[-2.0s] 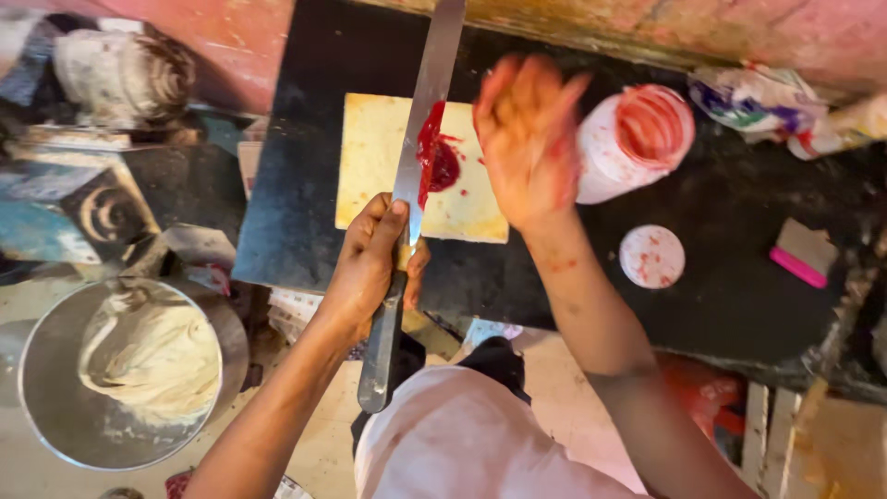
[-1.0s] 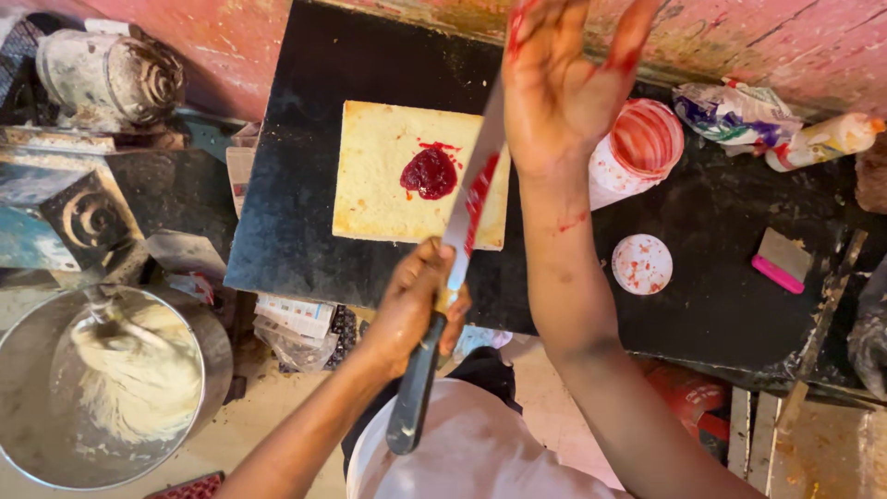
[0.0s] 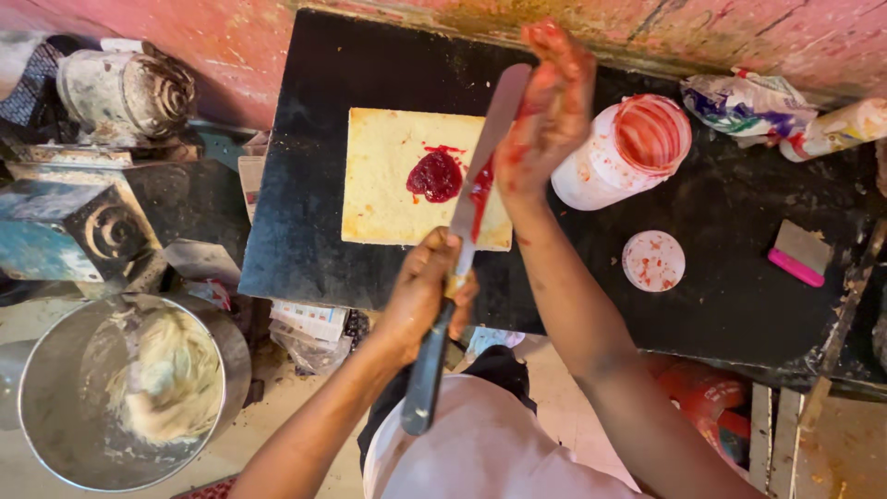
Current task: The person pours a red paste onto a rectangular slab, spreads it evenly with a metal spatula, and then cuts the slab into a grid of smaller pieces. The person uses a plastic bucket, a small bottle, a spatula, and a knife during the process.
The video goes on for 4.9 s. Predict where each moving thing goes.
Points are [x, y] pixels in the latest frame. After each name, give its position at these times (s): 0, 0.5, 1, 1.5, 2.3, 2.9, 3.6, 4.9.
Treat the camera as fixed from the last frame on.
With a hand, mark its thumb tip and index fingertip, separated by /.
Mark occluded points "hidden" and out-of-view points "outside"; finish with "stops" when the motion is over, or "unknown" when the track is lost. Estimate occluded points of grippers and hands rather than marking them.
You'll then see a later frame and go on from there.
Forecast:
long metal spatula with black handle: [464, 229] [452, 177] [506, 277] [413, 147] [381, 155] [487, 174] [543, 208] [509, 231]
left hand: [450, 233]/[455, 247] [416, 225]/[408, 225] [466, 298]/[457, 290] [400, 171]/[396, 175] [371, 174]/[374, 190] [485, 233]/[474, 196] [388, 244]/[369, 227] outside
right hand: [539, 93]/[547, 41] [487, 166]/[466, 116] [454, 117]/[462, 65] [496, 94]/[500, 75] [484, 184]/[485, 164] [475, 198]/[466, 173] [533, 221]/[546, 173] [508, 256]/[508, 226]

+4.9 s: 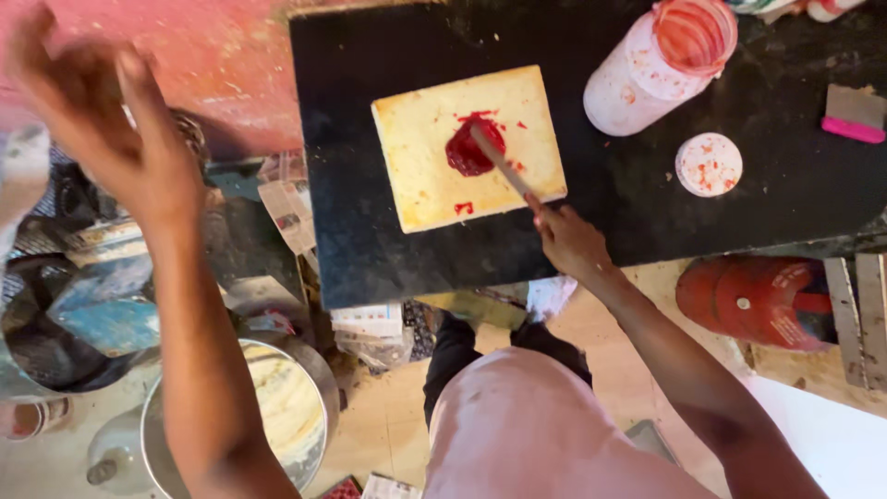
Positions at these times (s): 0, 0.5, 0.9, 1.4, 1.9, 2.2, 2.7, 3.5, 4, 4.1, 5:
long metal spatula with black handle: [534, 202] [538, 213] [533, 220] [557, 193] [535, 188] [544, 173] [545, 208] [517, 206] [542, 216] [543, 215] [580, 211]
small white plastic bottle: hidden hidden hidden [339, 204] [337, 212] [343, 218] [358, 217] [354, 217] [357, 212] [357, 212] [359, 170]
small red bottle cap: hidden hidden hidden [317, 187] [324, 203] [325, 207] [341, 206] [332, 196] [334, 137] [337, 151] [345, 147]
left hand: [136, 61]/[61, 30] outside unknown
right hand: [541, 227]/[531, 197] [536, 231]/[535, 212] [527, 242]/[530, 229] [550, 217]/[539, 198] [528, 209]/[513, 185] [537, 194]/[536, 179] [539, 225]/[531, 199] [512, 219]/[509, 203] [538, 234]/[533, 206] [539, 238]/[538, 211] [572, 233]/[585, 224]

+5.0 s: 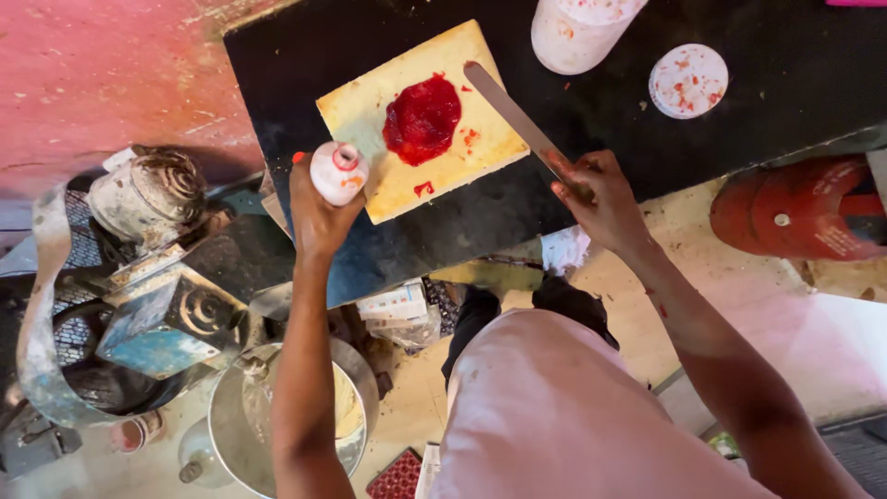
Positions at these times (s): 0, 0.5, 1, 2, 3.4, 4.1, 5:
long metal spatula with black handle: [557, 164] [567, 171] [568, 170] [570, 171] [524, 191] [501, 194] [500, 145]
small white plastic bottle: [335, 176] [347, 152] [350, 152] [346, 151] [310, 117] [264, 102] [247, 85]
left hand: [361, 190]/[326, 155] [371, 169]/[344, 129] [370, 170]/[345, 126] [361, 176]/[347, 126] [332, 133]/[293, 98] [293, 96]/[245, 94] [334, 227]/[296, 218]
right hand: [554, 189]/[566, 176] [565, 198]/[576, 183] [566, 196]/[573, 181] [566, 198]/[575, 181] [521, 208]/[512, 188] [491, 204]/[475, 187] [498, 169]/[479, 152]

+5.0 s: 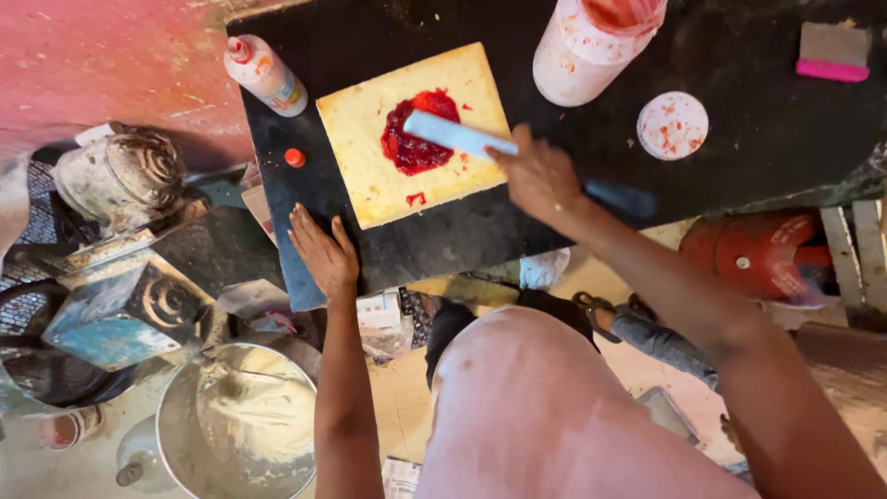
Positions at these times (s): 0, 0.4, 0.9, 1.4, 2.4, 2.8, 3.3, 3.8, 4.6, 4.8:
long metal spatula with black handle: [516, 152] [512, 174] [509, 161] [519, 167] [509, 193] [449, 157] [497, 163] [463, 130] [517, 155] [505, 185]
right hand: [511, 176]/[493, 157] [502, 193]/[488, 176] [501, 188]/[486, 169] [506, 189]/[488, 163] [512, 202]/[508, 178] [441, 175]/[444, 167] [486, 189]/[472, 158] [465, 152]/[454, 121] [515, 178]/[498, 164] [503, 202]/[493, 185]

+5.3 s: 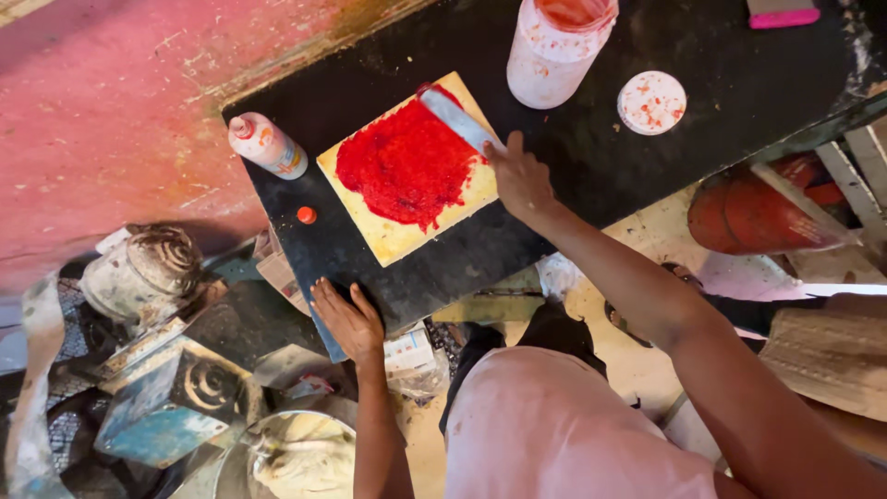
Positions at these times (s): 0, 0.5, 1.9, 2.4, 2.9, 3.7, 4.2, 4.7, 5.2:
long metal spatula with black handle: [496, 151] [495, 156] [442, 263] [469, 267] [511, 189] [401, 200] [484, 183] [448, 215] [520, 208]
right hand: [498, 164]/[485, 141] [495, 172]/[496, 172] [448, 280]/[441, 263] [470, 281]/[456, 259] [505, 214]/[503, 207] [397, 212]/[389, 200] [479, 199]/[475, 189] [447, 227]/[438, 219] [517, 236]/[507, 214]

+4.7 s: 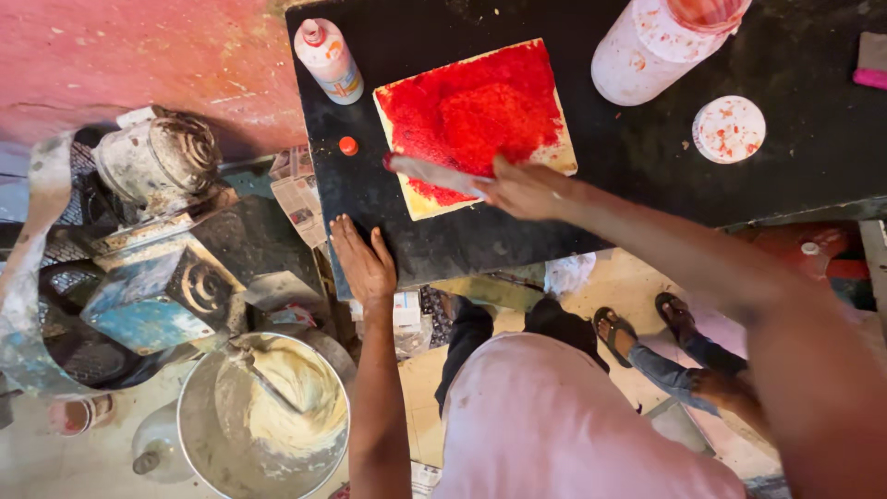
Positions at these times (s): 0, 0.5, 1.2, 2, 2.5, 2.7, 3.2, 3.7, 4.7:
long metal spatula with black handle: [488, 189] [567, 198] [540, 254] [606, 190] [658, 152] [653, 160] [648, 139] [704, 117] [704, 117]
left hand: [376, 233]/[343, 218] [372, 231]/[340, 217] [372, 233]/[341, 218] [388, 223]/[354, 210] [542, 195]/[524, 163] [551, 189]/[535, 157] [524, 205]/[494, 182] [523, 167]/[492, 146] [713, 79]/[709, 27]
right hand: [488, 201]/[478, 191] [556, 226]/[552, 202] [532, 266]/[537, 254] [596, 220]/[594, 177] [649, 180]/[649, 140] [645, 182]/[643, 145] [638, 159]/[630, 128] outside outside

